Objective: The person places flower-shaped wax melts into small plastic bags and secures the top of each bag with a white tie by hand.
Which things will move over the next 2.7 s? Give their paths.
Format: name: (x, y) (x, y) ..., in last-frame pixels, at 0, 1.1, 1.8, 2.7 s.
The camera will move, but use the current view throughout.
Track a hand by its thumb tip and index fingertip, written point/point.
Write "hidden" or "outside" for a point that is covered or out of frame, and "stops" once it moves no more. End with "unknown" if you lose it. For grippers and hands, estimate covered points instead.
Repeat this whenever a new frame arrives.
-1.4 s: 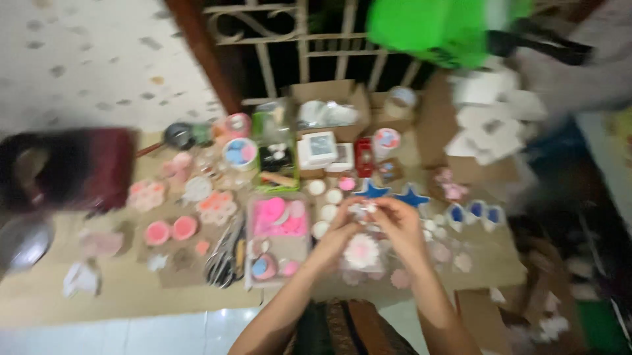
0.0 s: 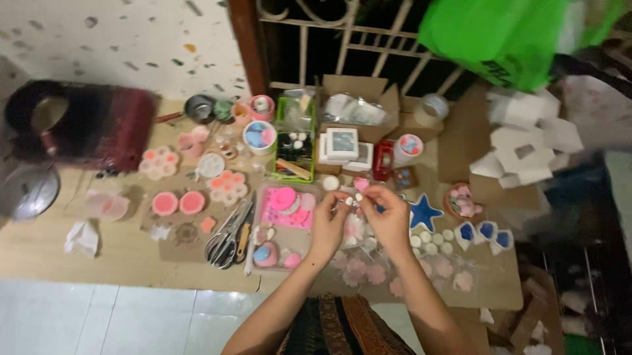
clear plastic bag with white and pink flower wax melt: (354, 230) (370, 228) (365, 229) (397, 245)
thin white tie: (354, 200) (379, 202) (380, 204) (399, 228)
left hand: (350, 201)/(351, 201) (372, 197)/(371, 197) (351, 186)/(353, 187) (394, 212)/(394, 214)
right hand: (367, 197)/(371, 190) (388, 218)/(387, 206) (412, 224)/(413, 219) (396, 267)/(418, 260)

